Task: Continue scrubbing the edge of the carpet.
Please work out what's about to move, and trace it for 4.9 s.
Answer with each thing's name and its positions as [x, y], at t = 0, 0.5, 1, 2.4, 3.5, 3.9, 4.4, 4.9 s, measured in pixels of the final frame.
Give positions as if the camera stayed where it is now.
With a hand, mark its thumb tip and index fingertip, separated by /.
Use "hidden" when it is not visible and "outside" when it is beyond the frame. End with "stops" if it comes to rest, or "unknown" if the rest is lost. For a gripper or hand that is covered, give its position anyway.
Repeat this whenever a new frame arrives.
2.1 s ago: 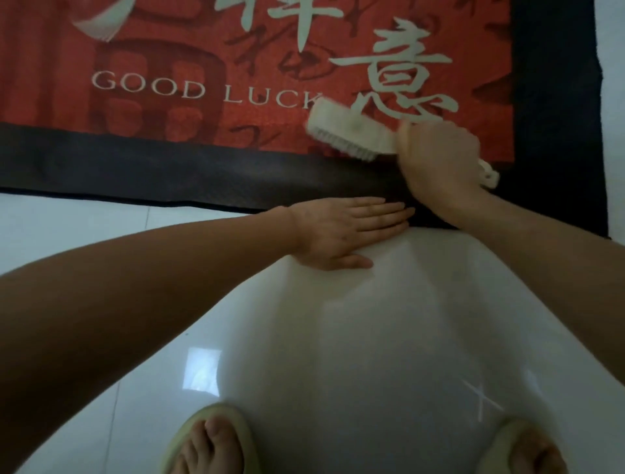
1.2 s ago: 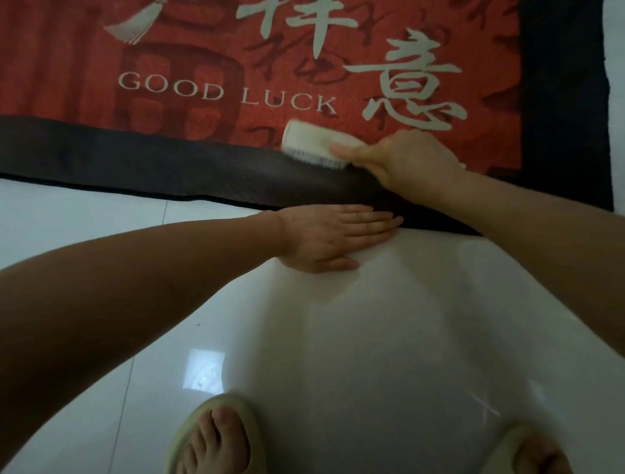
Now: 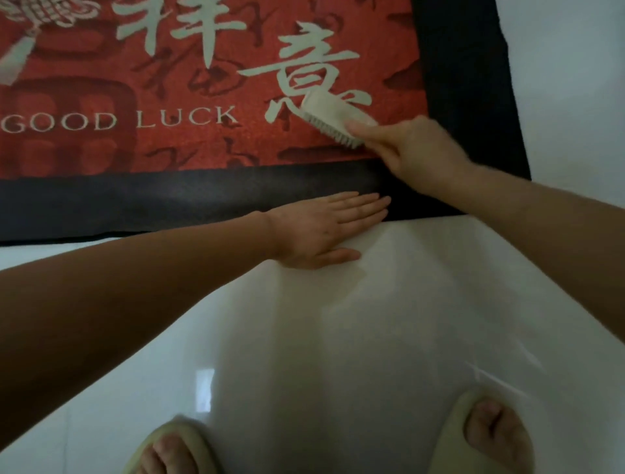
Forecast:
white scrub brush: [345, 123] [359, 170] [376, 180] [385, 166] [422, 172] [466, 172] [504, 166] [521, 226]
left hand: [362, 249]/[384, 205] [363, 255]/[384, 208] [358, 257]/[381, 212] [381, 229]/[355, 126] [328, 180]/[327, 135] [387, 187]/[384, 136] [403, 192]/[402, 141] [483, 227]/[484, 150]
right hand: [365, 136]/[343, 113] [394, 178]/[366, 160] [397, 201]/[376, 179] [393, 209]/[384, 164] [444, 191]/[432, 168] [486, 200]/[477, 172] [518, 193]/[508, 162] [529, 276]/[531, 231]

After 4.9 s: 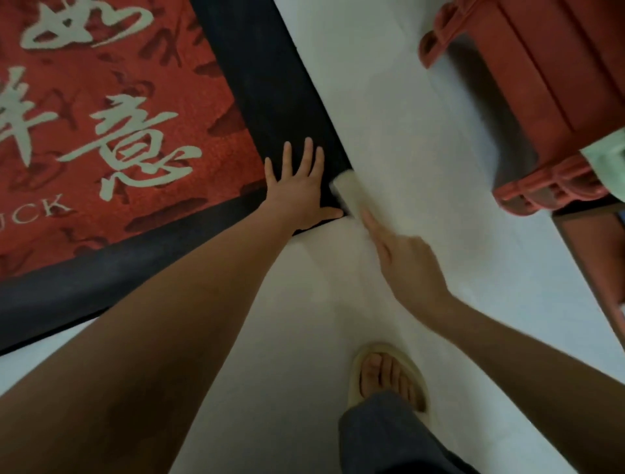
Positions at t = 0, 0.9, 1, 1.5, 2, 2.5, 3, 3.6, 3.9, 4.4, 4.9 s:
white scrub brush: [357, 201] [170, 190] [172, 208] [199, 309] [143, 217] [122, 317] [101, 239] [59, 301] [70, 312] [145, 283] [73, 302]
left hand: [341, 209]/[318, 145] [123, 232]/[111, 191] [113, 246]/[107, 207] [100, 228]/[105, 201] [91, 232]/[92, 206] [44, 258]/[47, 226] [26, 254]/[41, 228] [79, 323]/[19, 237] [76, 328]/[14, 239] [60, 325]/[11, 245] [64, 330]/[12, 245]
right hand: [379, 239]/[365, 204] [191, 192]/[166, 176] [203, 220]/[170, 204] [245, 282]/[192, 296] [166, 217]/[128, 201] [160, 305]/[100, 309] [119, 250]/[89, 231] [106, 338]/[55, 298] [107, 340]/[62, 307] [149, 288]/[175, 266] [78, 313]/[130, 293]

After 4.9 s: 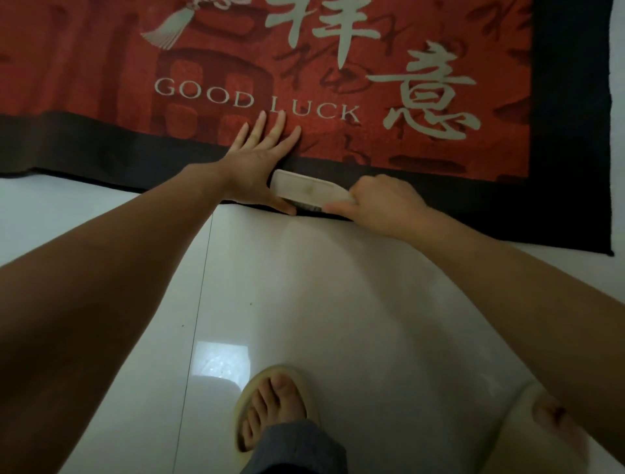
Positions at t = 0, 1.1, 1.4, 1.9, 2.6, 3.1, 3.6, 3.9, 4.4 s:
white scrub brush: [320, 194] [355, 219] [423, 188] [294, 203] [291, 193] [254, 195] [151, 197] [184, 191] [120, 187]
left hand: [296, 212]/[299, 123] [297, 203]/[271, 140] [320, 236]/[315, 190] [331, 257]/[336, 214] [335, 254]/[342, 210] [335, 254]/[345, 211] [330, 252]/[335, 234] [240, 248]/[245, 201] [218, 235]/[224, 195]
right hand: [325, 206]/[359, 212] [360, 232]/[393, 234] [425, 202]/[464, 215] [312, 199]/[282, 178] [312, 197]/[282, 178] [274, 187]/[247, 177] [181, 188]/[144, 180] [206, 187]/[174, 181] [143, 186]/[109, 178]

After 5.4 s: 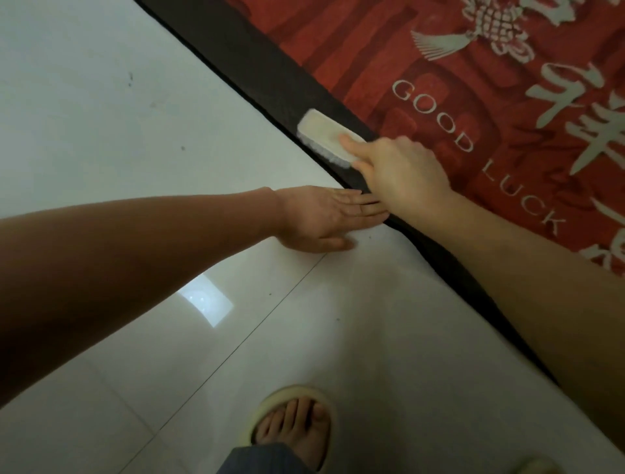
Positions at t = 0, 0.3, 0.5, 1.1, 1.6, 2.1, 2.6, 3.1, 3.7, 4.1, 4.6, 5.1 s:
white scrub brush: [340, 143] [377, 159] [329, 98] [387, 156] [397, 125] [399, 233] [427, 236] [539, 250] [539, 310] [585, 386] [602, 420] outside
left hand: [358, 238]/[387, 208] [354, 241]/[387, 210] [351, 239]/[387, 208] [360, 237]/[390, 208] [349, 162]/[342, 126] [343, 157]/[336, 123] [388, 186]/[391, 142] [424, 205]/[425, 157] [451, 239]/[476, 206] [514, 315]/[546, 282] [575, 334]/[615, 324] [602, 341]/outside
right hand: [359, 158]/[341, 132] [399, 178]/[384, 147] [348, 113]/[333, 92] [406, 176]/[391, 145] [409, 153]/[402, 120] [420, 251]/[408, 216] [442, 261]/[435, 227] [540, 283]/[542, 245] [550, 343]/[551, 304] [608, 420]/[603, 374] [616, 451]/[619, 413] outside

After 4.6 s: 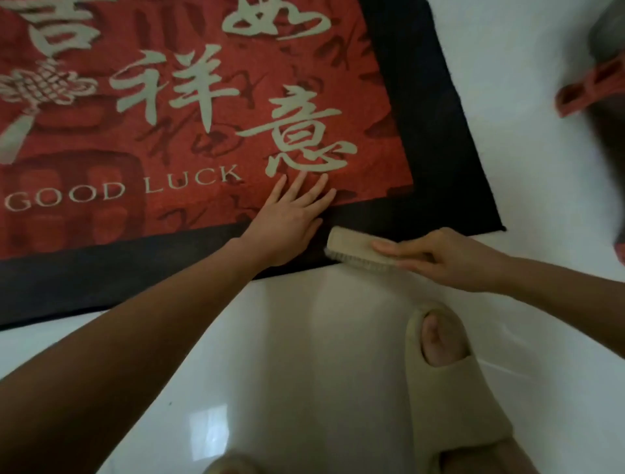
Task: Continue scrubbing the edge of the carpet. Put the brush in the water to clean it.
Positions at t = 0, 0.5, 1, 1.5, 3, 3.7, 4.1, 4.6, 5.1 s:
white scrub brush: [371, 251] [413, 190] [471, 78] hidden hidden hidden hidden hidden hidden
left hand: [321, 214]/[333, 183] [337, 201]/[349, 168] [345, 144]/[352, 145] unknown
right hand: [393, 259]/[371, 238] [435, 197]/[414, 176] [486, 106]/[466, 72] unknown

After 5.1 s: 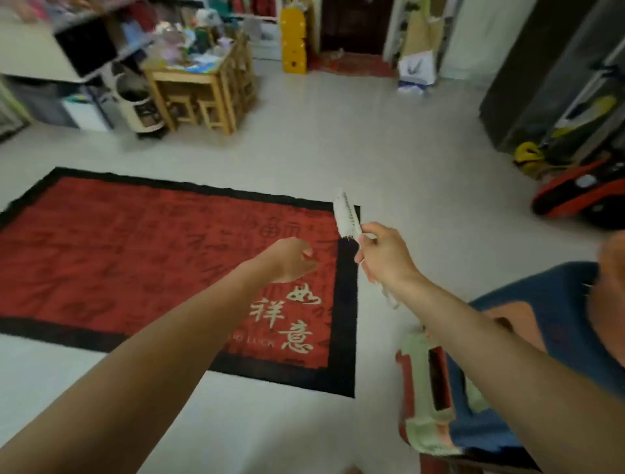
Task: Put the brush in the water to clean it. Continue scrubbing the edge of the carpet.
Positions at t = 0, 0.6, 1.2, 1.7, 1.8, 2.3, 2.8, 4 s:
white scrub brush: [353, 228] outside outside outside [3, 317] [93, 339] [125, 339] [133, 355]
left hand: [316, 261]/[309, 253] outside outside outside outside [73, 347]/[86, 336] [96, 373]/[114, 359] [103, 360]/[111, 331]
right hand: [364, 236]/[351, 234] outside outside outside outside/[6, 319] [92, 346]/[95, 341] [124, 346]/[128, 341] [127, 369]/[133, 355]

